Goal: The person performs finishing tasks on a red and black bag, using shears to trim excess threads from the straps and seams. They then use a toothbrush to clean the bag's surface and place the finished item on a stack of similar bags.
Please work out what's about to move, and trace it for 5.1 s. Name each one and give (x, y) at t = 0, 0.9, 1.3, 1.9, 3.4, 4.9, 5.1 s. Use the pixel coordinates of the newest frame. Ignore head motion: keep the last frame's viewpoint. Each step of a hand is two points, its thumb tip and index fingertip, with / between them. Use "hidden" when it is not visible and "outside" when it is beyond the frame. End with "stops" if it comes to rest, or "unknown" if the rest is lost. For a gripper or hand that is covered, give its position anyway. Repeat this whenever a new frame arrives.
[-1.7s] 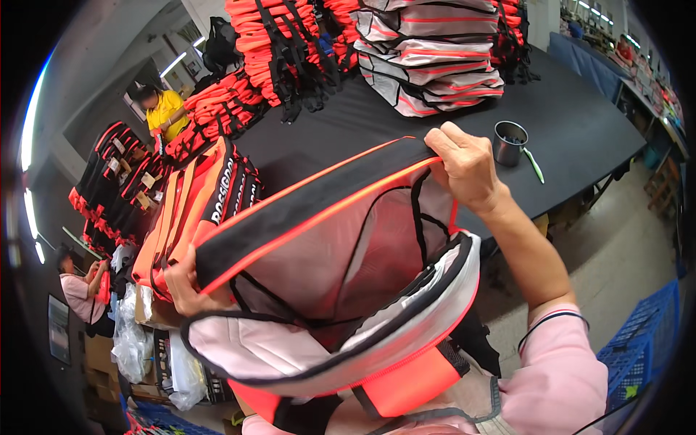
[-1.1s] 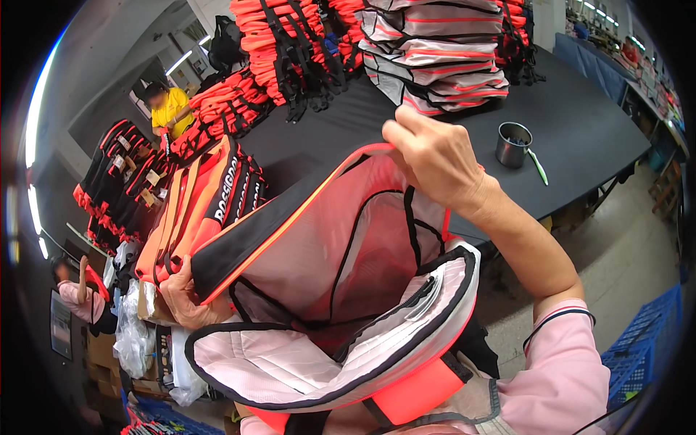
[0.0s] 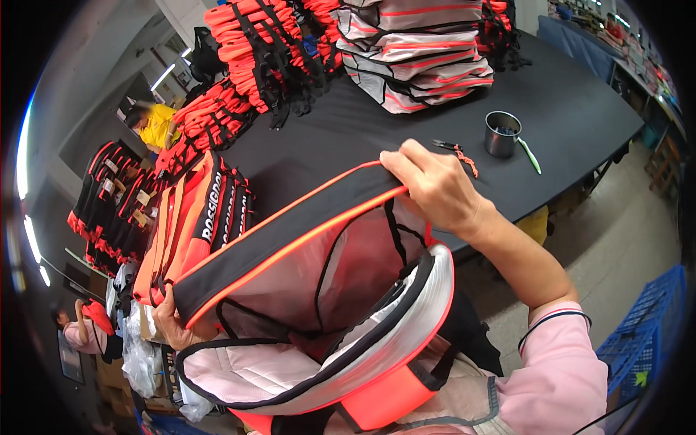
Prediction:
red and black backpack: (321, 299) (317, 302) (327, 239) (372, 282) (367, 282) (356, 278) (353, 277)
left hand: (191, 296)/(164, 285) (196, 331)/(179, 307) (212, 236)/(236, 232) (303, 302)/(278, 275) (376, 275)/(360, 282) (381, 258)/(379, 257) (390, 263)/(372, 270)
right hand: (398, 177)/(394, 164) (389, 213)/(394, 208) (386, 137)/(389, 144) (436, 236)/(442, 215) (397, 251)/(393, 247) (368, 198)/(377, 208) (367, 207)/(378, 214)

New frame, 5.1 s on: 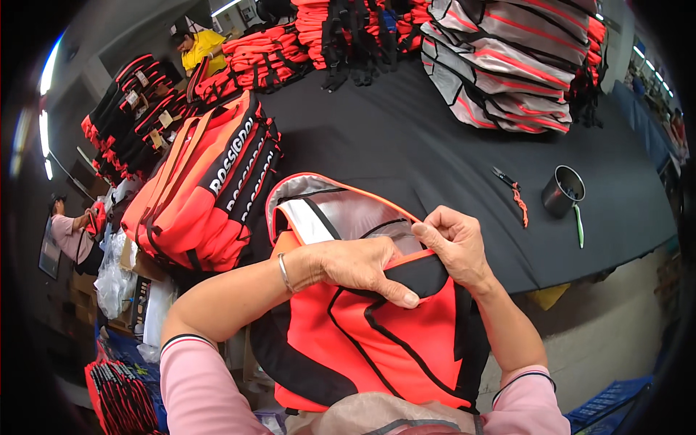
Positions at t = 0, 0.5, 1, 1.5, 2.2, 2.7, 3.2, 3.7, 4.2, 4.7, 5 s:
red and black backpack: (372, 302) (374, 298) (371, 293) (375, 298) (356, 298) (358, 312) (338, 319) (330, 321) (329, 333) (344, 325) (366, 330)
left hand: (422, 305)/(396, 301) (419, 308)/(406, 297) (422, 242)/(400, 251) (375, 248)/(387, 212) (307, 194)/(313, 185) (295, 142)/(314, 165) (260, 179)/(305, 191) (273, 257)/(314, 193) (270, 279)/(299, 206) (258, 217)/(303, 209) (292, 313)/(325, 236)
right hand: (416, 226)/(424, 238) (424, 221)/(430, 231) (432, 193)/(433, 211) (410, 229)/(430, 217) (386, 208)/(420, 210) (320, 207)/(350, 195) (305, 174)/(361, 174) (320, 159)/(369, 171) (268, 171)/(316, 180) (266, 169)/(320, 174) (259, 185)/(301, 188)

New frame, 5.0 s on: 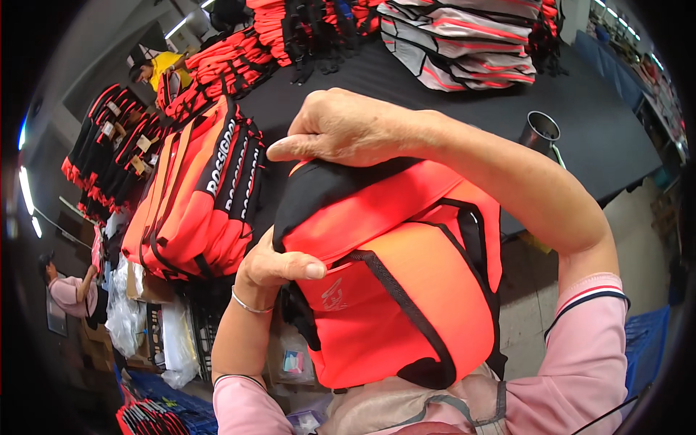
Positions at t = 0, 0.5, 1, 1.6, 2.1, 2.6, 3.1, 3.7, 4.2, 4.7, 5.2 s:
red and black backpack: (389, 277) (381, 262) (366, 266) (365, 253) (372, 221) (385, 240) (386, 231) (389, 254) (389, 264) (392, 273) (394, 270)
black thread snips with orange cord: (479, 131) (479, 131) (479, 131) (479, 131) (479, 131) (479, 131) (479, 131) (479, 131) (486, 148) (448, 163) (444, 149)
left hand: (318, 275)/(331, 202) (287, 196)/(314, 175) (288, 186)/(306, 178) (254, 175)/(279, 171) (239, 154)/(262, 148) (284, 177)/(274, 164) (335, 102)/(329, 106) (322, 139)/(319, 128) (440, 248)/(439, 210) (444, 246)/(434, 209) (427, 231)/(419, 203)
right hand: (269, 158)/(304, 160) (291, 127)/(319, 134) (294, 124)/(327, 132) (342, 141)/(345, 131) (406, 108)/(417, 112) (443, 168)/(434, 141) (380, 68)/(394, 61) (400, 120)/(403, 121) (488, 155)/(491, 148) (439, 179)/(447, 166) (438, 165)/(448, 161)

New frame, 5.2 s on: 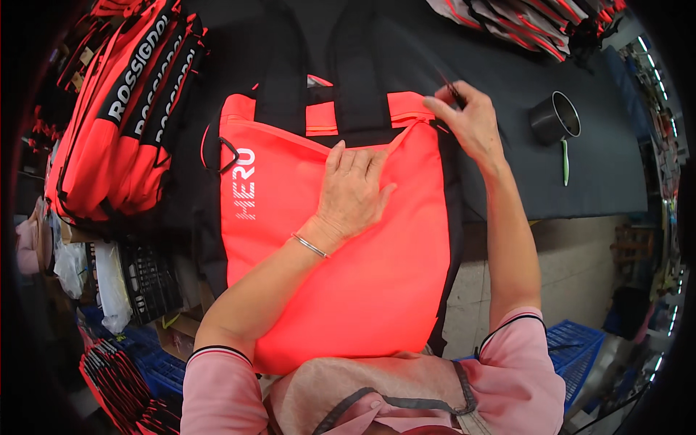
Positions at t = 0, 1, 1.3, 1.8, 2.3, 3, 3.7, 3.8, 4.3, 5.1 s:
red and black backpack: (335, 228) (334, 224) (334, 225) (335, 223) (332, 223) (327, 221) (319, 217) (318, 216) (318, 212) (318, 207)
black thread snips with orange cord: (454, 92) (425, 95) (424, 97) (412, 97) (411, 97) (407, 97) (243, 73) (247, 79) (246, 78) (243, 94)
left hand: (388, 185)/(386, 148) (378, 188)/(369, 153) (325, 200)/(315, 160) (316, 193)/(304, 166) (273, 175)/(264, 161) (275, 175)/(272, 162) (269, 120)/(267, 114) (270, 117)/(267, 113) (267, 105)/(262, 105) (266, 107)/(260, 106)
right hand: (425, 105)/(439, 103) (405, 114)/(423, 114) (408, 114)/(426, 108) (411, 112)/(428, 112) (413, 111)/(429, 114) (417, 111)/(434, 108) (308, 83)/(315, 86) (306, 86)/(312, 89) (295, 92)/(309, 83) (286, 107)/(294, 98)

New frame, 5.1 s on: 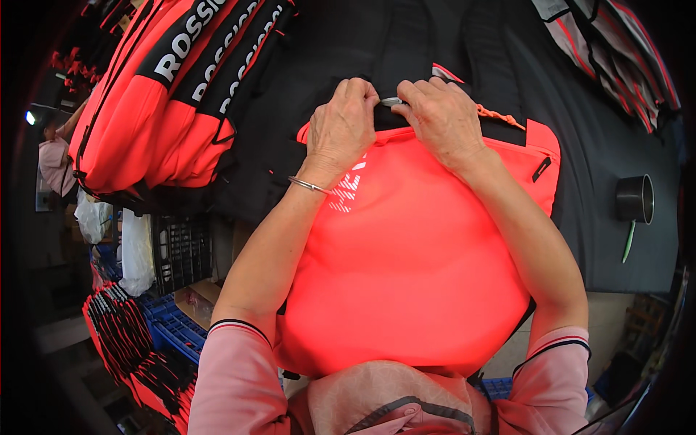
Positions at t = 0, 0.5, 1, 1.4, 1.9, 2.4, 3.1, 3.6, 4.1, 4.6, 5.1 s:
red and black backpack: (413, 237) (413, 237) (413, 235) (434, 236) (431, 235) (441, 245) (433, 282) (429, 277) (426, 267) (422, 264) (421, 259)
black thread snips with orange cord: (398, 102) (395, 102) (399, 103) (562, 74) (515, 76) (524, 35) (556, 339) (500, 301) (487, 347) (485, 345) (502, 346)
left hand: (371, 100)/(364, 97) (367, 96)/(363, 95) (348, 81)/(345, 83) (418, 151)/(425, 116) (417, 156)/(424, 118) (431, 135)/(430, 104) (504, 346)/(516, 318) (448, 341)/(469, 337) (454, 328)/(466, 319) (449, 329)/(462, 323) (435, 340)/(451, 339)
right hand: (398, 108)/(412, 102) (396, 109)/(410, 100) (401, 106)/(417, 97) (541, 56)/(553, 64) (499, 77)/(518, 68) (503, 43)/(503, 38) (529, 326)/(542, 324) (482, 305)/(471, 310) (480, 354)/(494, 345) (478, 350)/(490, 344) (492, 345)/(499, 339)

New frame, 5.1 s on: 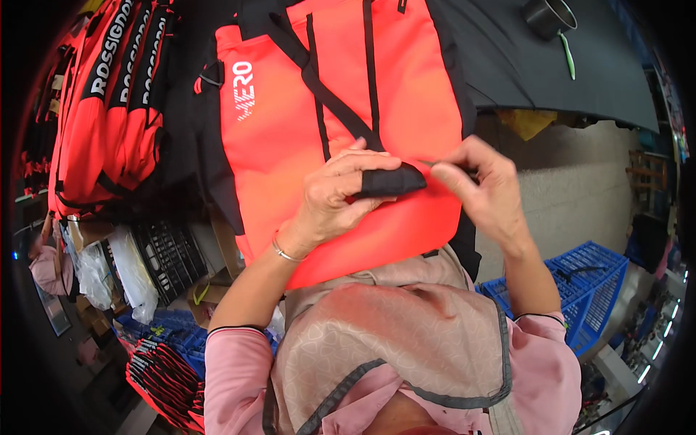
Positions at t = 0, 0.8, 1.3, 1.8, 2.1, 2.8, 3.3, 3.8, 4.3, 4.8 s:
red and black backpack: (337, 133) (343, 172) (338, 158) (336, 155) stops
black thread snips with orange cord: (451, 170) (423, 225) (415, 199) (396, 180) (397, 173) (412, 193) (396, 198) (396, 192) (395, 190) (413, 186)
left hand: (379, 197)/(393, 186) (371, 284)/(367, 277) (385, 257)/(376, 219) (341, 208)/(340, 216) (333, 189)/(342, 207) (374, 214)/(370, 199) (376, 210)/(375, 198) stops
right hand: (437, 170)/(444, 165) (406, 231)/(418, 237) (386, 211)/(394, 215) (372, 190)/(381, 202) (373, 186)/(381, 198) (401, 202)/(414, 182) (398, 207)/(410, 190) (399, 201)/(410, 187) (400, 200)/(410, 186) (402, 193)/(417, 183)

